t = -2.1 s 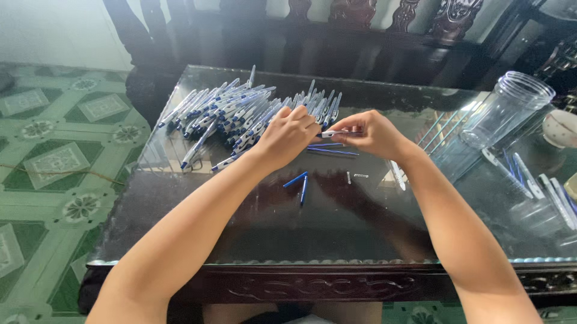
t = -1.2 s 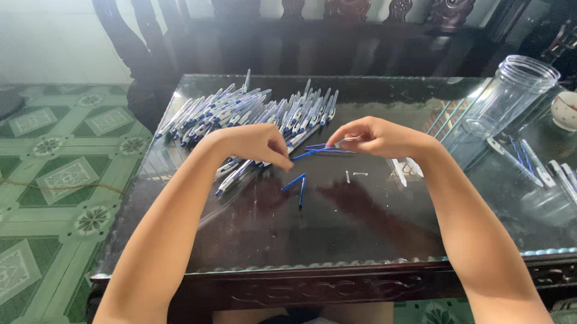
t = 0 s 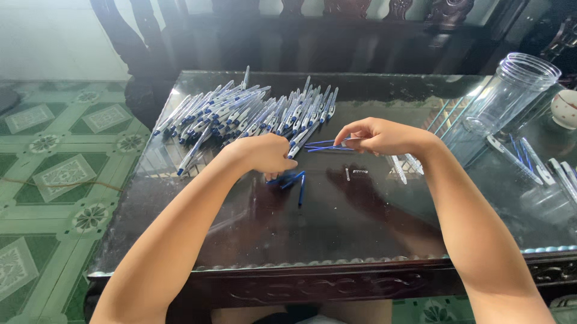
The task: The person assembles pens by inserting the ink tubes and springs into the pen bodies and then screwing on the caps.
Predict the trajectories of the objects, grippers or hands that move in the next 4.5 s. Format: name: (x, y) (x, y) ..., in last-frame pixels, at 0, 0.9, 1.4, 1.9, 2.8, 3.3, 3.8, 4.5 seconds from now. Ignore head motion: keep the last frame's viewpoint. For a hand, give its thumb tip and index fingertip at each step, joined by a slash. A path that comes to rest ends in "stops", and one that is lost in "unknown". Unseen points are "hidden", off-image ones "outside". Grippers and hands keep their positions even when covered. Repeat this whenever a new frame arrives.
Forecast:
clear pen body: (355, 139) (366, 140) (363, 140) (370, 145) (414, 147) hidden hidden hidden
clear pen body: hidden hidden hidden hidden hidden (313, 116) (336, 123) (346, 119)
left hand: (294, 164)/(277, 176) (315, 140)/(308, 144) (321, 144)/(313, 147) (317, 137)/(311, 143) (304, 159)/(285, 148) (283, 119)/(284, 115) (310, 124)/(302, 127) (319, 113)/(309, 136)
right hand: (345, 144)/(340, 150) (360, 146)/(352, 147) (354, 158)/(355, 147) (373, 160)/(370, 160) (396, 135)/(404, 134) (352, 111)/(354, 96) (335, 124)/(335, 132) (338, 121)/(326, 113)

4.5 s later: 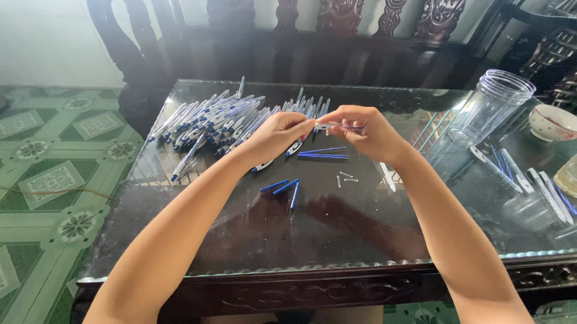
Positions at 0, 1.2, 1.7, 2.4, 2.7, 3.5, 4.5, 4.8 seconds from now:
clear pen body: (337, 127) (353, 137) (344, 144) (374, 147) (367, 159) (403, 155) hidden hidden
clear pen body: hidden hidden hidden hidden hidden hidden (303, 115) (316, 105)
blue ink tube: hidden (331, 137) (326, 145) (323, 147) (323, 151) (323, 151) (323, 151) hidden
left hand: (312, 121)/(302, 143) (279, 174)/(265, 180) (310, 151)/(314, 145) (303, 144)/(297, 145) (302, 146)/(298, 138) (293, 152)/(286, 140) (289, 122)/(283, 121) (303, 112)/(300, 120)
right hand: (330, 129)/(318, 121) (344, 140)/(336, 141) (331, 150)/(322, 149) (364, 157)/(355, 155) (365, 170)/(360, 165) (384, 133)/(393, 131) (321, 138)/(317, 110) (310, 134)/(320, 91)

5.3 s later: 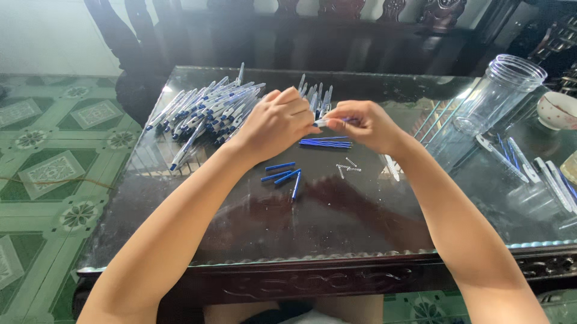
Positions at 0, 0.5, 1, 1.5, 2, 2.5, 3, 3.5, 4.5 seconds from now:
clear pen body: (335, 121) (334, 120) (355, 118) (346, 137) (376, 147) (394, 117) (416, 143) (428, 143) hidden
clear pen body: hidden hidden hidden hidden hidden hidden hidden (323, 122) (350, 111)
blue pen cap: hidden (309, 116) (288, 163) stops
blue ink tube: hidden hidden (337, 117) (328, 138) (329, 138) (325, 138) (325, 138) hidden hidden
left hand: (318, 126)/(305, 124) (303, 116)/(296, 131) (279, 159)/(277, 158) (318, 142)/(313, 142) (304, 143)/(299, 142) (306, 119)/(296, 119) (296, 121)/(293, 117) (312, 121)/(305, 118) (282, 107)/(274, 127)
right hand: (328, 123)/(324, 126) (334, 128)/(315, 112) (356, 125)/(336, 118) (340, 143)/(324, 137) (378, 153)/(360, 149) (390, 125)/(388, 118) (393, 126)/(400, 124) (327, 128)/(320, 133) (357, 118)/(335, 103)

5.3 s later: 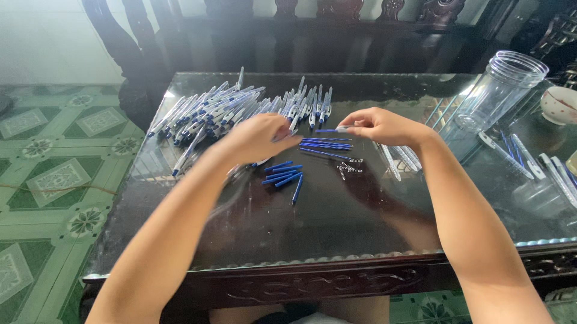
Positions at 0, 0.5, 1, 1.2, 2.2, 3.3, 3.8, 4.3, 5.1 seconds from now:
clear pen body: (349, 129) (360, 137) (376, 153) (381, 155) hidden hidden hidden hidden hidden
clear pen body: hidden hidden hidden hidden (352, 107) (337, 125) (341, 136) (346, 136) (352, 134)
blue pen cap: hidden hidden hidden hidden hidden (312, 125) (298, 130) (282, 163) (282, 163)
blue ink tube: hidden hidden hidden hidden hidden hidden (323, 133) (318, 136) (334, 140)
left hand: (297, 144)/(283, 144) (310, 140)/(309, 140) (306, 142)/(308, 142) (310, 146)/(308, 137) (329, 112)/(325, 108) (310, 125)/(303, 137) (309, 131)/(304, 145) (300, 139)/(295, 138) (331, 147)/(331, 142)
right hand: (348, 131)/(339, 129) (361, 142)/(350, 141) (379, 157)/(368, 156) (384, 159)/(378, 157) (345, 113)/(346, 88) (329, 130)/(321, 128) (341, 134)/(323, 132) (344, 146)/(332, 138) (346, 146)/(342, 138)

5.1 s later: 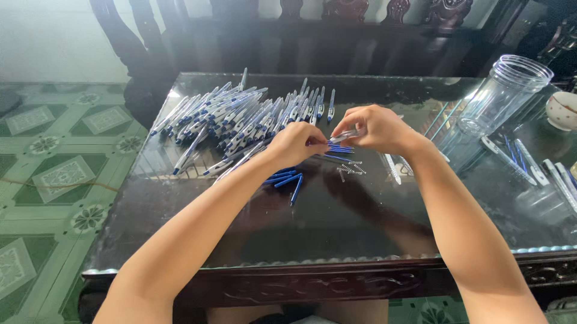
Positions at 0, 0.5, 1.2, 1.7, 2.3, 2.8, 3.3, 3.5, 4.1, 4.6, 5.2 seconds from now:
clear pen body: (347, 135) (371, 154) (418, 127) hidden hidden hidden hidden hidden hidden hidden hidden
clear pen body: hidden hidden hidden (332, 112) (330, 122) (328, 130) (357, 116) (356, 121) (368, 146) (394, 129) (419, 137)
blue pen cap: hidden hidden hidden hidden (306, 121) (287, 125) (266, 130) (278, 158) hidden hidden hidden
blue ink tube: hidden hidden hidden hidden hidden hidden (339, 116) (336, 121) (328, 144) (329, 141) hidden
left hand: (326, 148)/(326, 143) (309, 142)/(308, 138) (318, 124)/(304, 112) (311, 105)/(311, 110) (305, 119)/(294, 121) (306, 130)/(295, 138) (275, 140)/(278, 143) (277, 166)/(270, 158) (305, 141)/(302, 142) (316, 133)/(309, 125) (319, 114)/(315, 110)
right hand: (341, 147)/(337, 139) (372, 163)/(364, 156) (412, 123)/(414, 120) (335, 102)/(334, 91) (329, 127)/(327, 129) (325, 137)/(309, 132) (353, 120)/(336, 116) (354, 126)/(338, 124) (367, 154)/(353, 153) (392, 138)/(391, 135) (401, 118)/(411, 120)

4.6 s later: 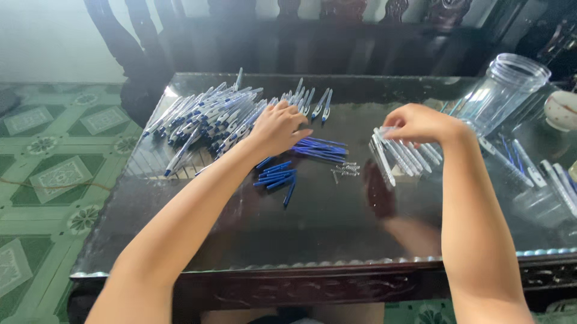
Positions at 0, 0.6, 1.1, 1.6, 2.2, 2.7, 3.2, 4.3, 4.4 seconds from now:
clear pen body: (389, 130) (416, 138) hidden hidden hidden hidden hidden hidden hidden
clear pen body: hidden hidden (332, 111) (326, 122) (323, 126) (345, 127) (345, 139) (366, 141) (368, 143)
blue pen cap: hidden hidden hidden hidden (300, 123) (266, 128) hidden hidden hidden
left hand: (310, 134)/(303, 125) (315, 114)/(311, 110) (320, 114)/(314, 112) (307, 121)/(297, 130) (294, 120)/(292, 133) (279, 136)/(276, 137) (317, 149)/(311, 138) (312, 144)/(312, 141) (309, 144)/(309, 142)
right hand: (387, 139)/(386, 136) (398, 119)/(407, 121) (323, 121)/(319, 110) (312, 131)/(306, 119) (321, 127)/(304, 124) (343, 125)/(330, 131) (342, 138)/(341, 148) (366, 143)/(354, 143) (368, 144)/(353, 144)

